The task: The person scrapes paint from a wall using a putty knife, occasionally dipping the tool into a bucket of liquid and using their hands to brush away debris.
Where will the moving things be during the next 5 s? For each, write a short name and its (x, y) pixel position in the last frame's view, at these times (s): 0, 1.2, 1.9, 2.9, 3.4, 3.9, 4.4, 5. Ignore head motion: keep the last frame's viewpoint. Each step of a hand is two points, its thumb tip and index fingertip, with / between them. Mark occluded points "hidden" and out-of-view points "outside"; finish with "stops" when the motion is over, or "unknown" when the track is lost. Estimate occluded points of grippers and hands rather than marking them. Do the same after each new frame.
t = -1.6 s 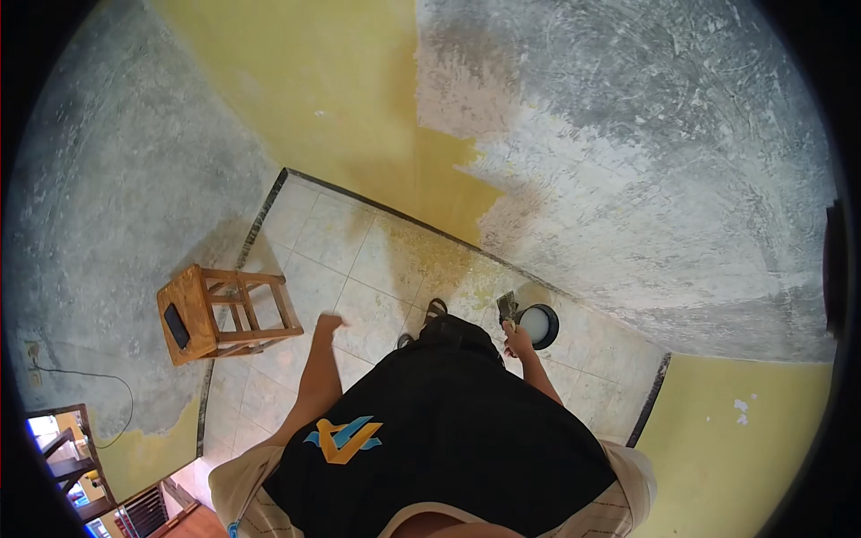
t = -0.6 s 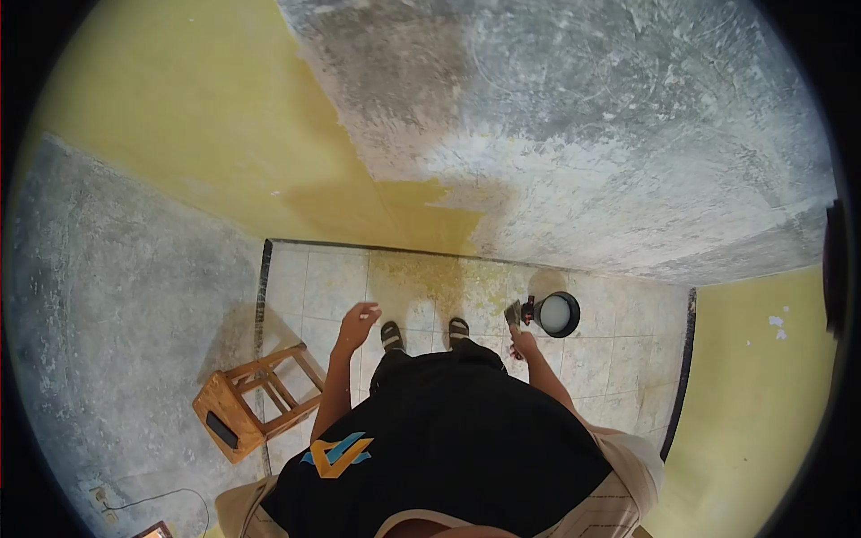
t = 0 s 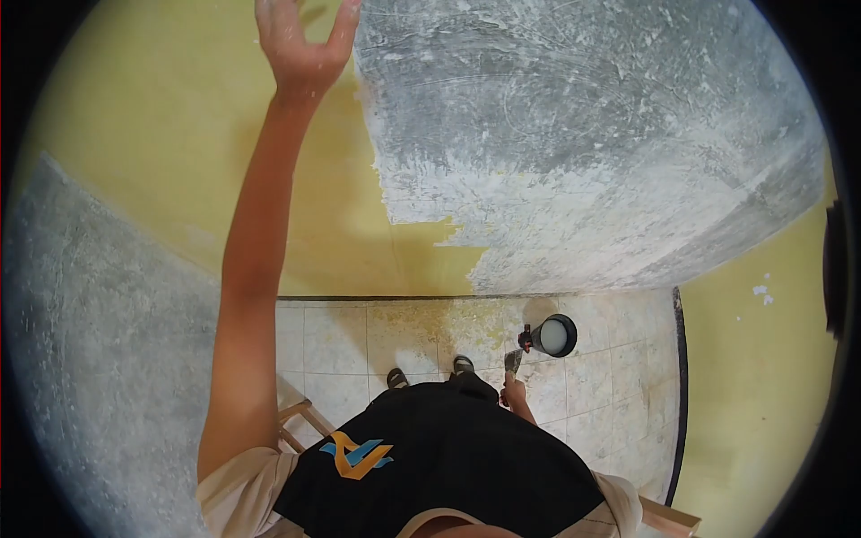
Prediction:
metal putty knife with wooden handle: (511, 369) (498, 340) (458, 267) stops
left hand: outside (381, 16)/outside (392, 19)/outside (424, 199)/(418, 186) (452, 255)/(443, 258) (452, 247)/(449, 255) stops
right hand: (505, 370)/(502, 384) (489, 345)/(487, 357) (452, 276)/(453, 282) (450, 271)/(448, 279) stops

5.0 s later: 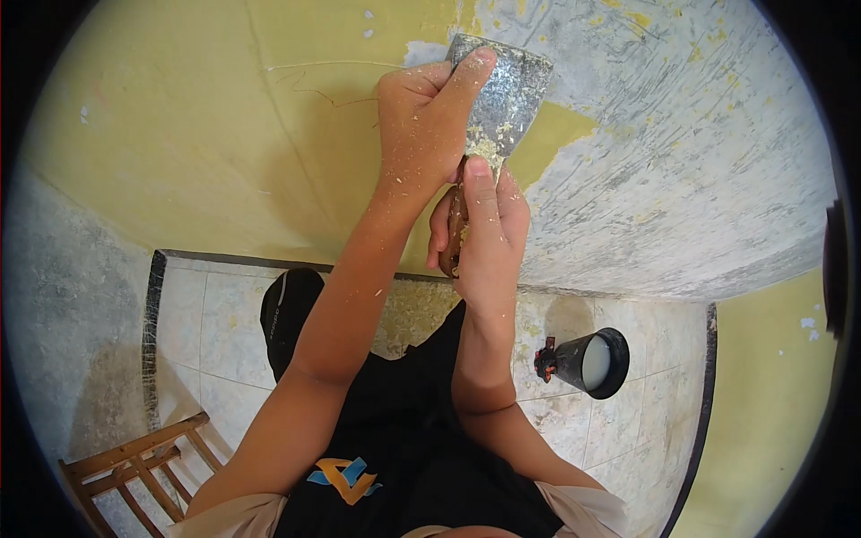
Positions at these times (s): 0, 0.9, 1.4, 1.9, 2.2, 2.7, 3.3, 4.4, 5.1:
right hand: (484, 156)/(449, 178) (482, 162)/(448, 185) (483, 150)/(448, 182) (484, 150)/(453, 179) (486, 150)/(452, 177) (486, 146)/(453, 172) (490, 145)/(459, 170) (505, 168)/(460, 175) (503, 169)/(464, 186)

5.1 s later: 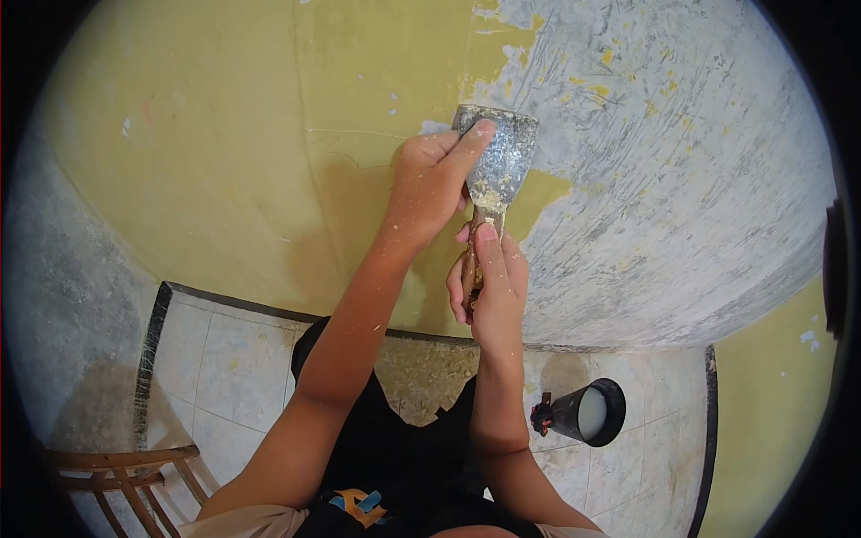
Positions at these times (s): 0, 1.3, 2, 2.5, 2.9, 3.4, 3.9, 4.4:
metal putty knife with wooden handle: (490, 198) (486, 200) (486, 199) (483, 192) (486, 191) (488, 181) (490, 164) (491, 184)
left hand: (485, 128)/(478, 174) (477, 126)/(470, 178) (474, 117)/(460, 168) (475, 112)/(460, 163) (476, 108)/(472, 157) (476, 95)/(477, 143) (479, 78)/(473, 127) (480, 100)/(482, 150)
right hand: (493, 223)/(463, 237) (485, 227)/(454, 243) (485, 223)/(453, 240) (483, 218)/(452, 236) (487, 218)/(451, 232) (487, 208)/(452, 224) (485, 191)/(453, 208) (489, 210)/(460, 229)

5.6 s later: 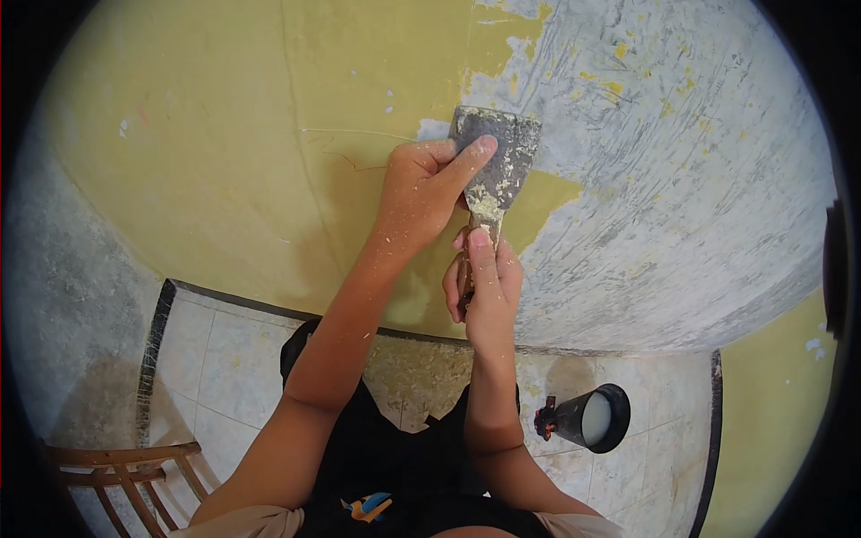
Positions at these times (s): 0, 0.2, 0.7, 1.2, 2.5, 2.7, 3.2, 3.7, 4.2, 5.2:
metal putty knife with wooden handle: (487, 202) (484, 196) (483, 191) (498, 173) (499, 167) (499, 180) (507, 175) (504, 153) (507, 150) (509, 113)
left hand: (487, 151)/(481, 182) (485, 140)/(481, 171) (487, 116)/(485, 157) (500, 88)/(503, 132) (498, 88)/(501, 111) (498, 93)/(499, 128) (492, 81)/(500, 109) (484, 69)/(495, 83) (482, 68)/(493, 77) (471, 19)/(494, 31)
right hand: (482, 230)/(459, 246) (480, 223)/(455, 239) (479, 218)/(446, 236) (496, 197)/(463, 222) (499, 196)/(458, 217) (505, 207)/(467, 227) (514, 204)/(482, 228) (514, 184)/(483, 213) (519, 179)/(492, 212) (545, 150)/(505, 190)

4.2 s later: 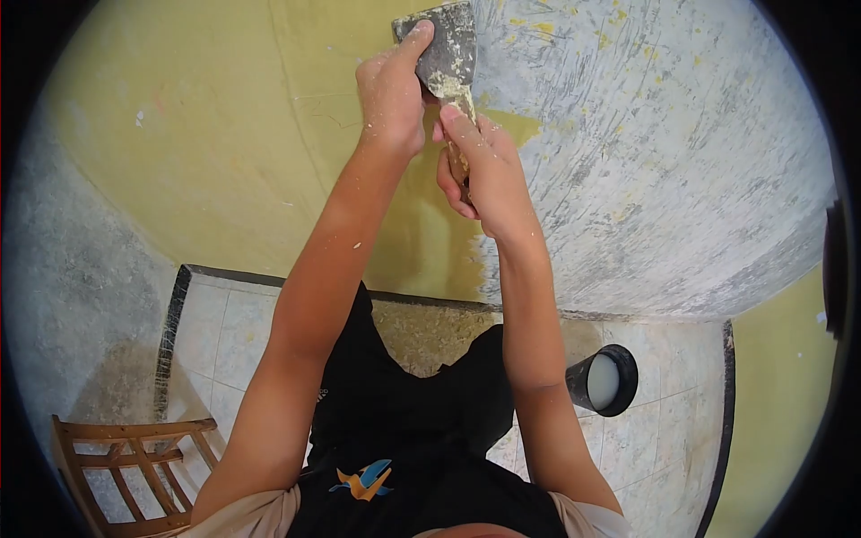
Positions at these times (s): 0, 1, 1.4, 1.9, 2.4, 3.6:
metal putty knife with wooden handle: (449, 87) (441, 56) (437, 171) (443, 292) (433, 306) (426, 310)
left hand: (424, 29)/(439, 36) outside/(428, 0) (440, 173)/(447, 178) (447, 306)/(445, 313) (438, 312)/(426, 323) (427, 316)/(425, 318)
right hand: (452, 102)/(440, 136) (463, 73)/(441, 111) (451, 204)/(432, 222) (538, 369)/(546, 369) (538, 386)/(554, 385) (579, 378)/(583, 384)

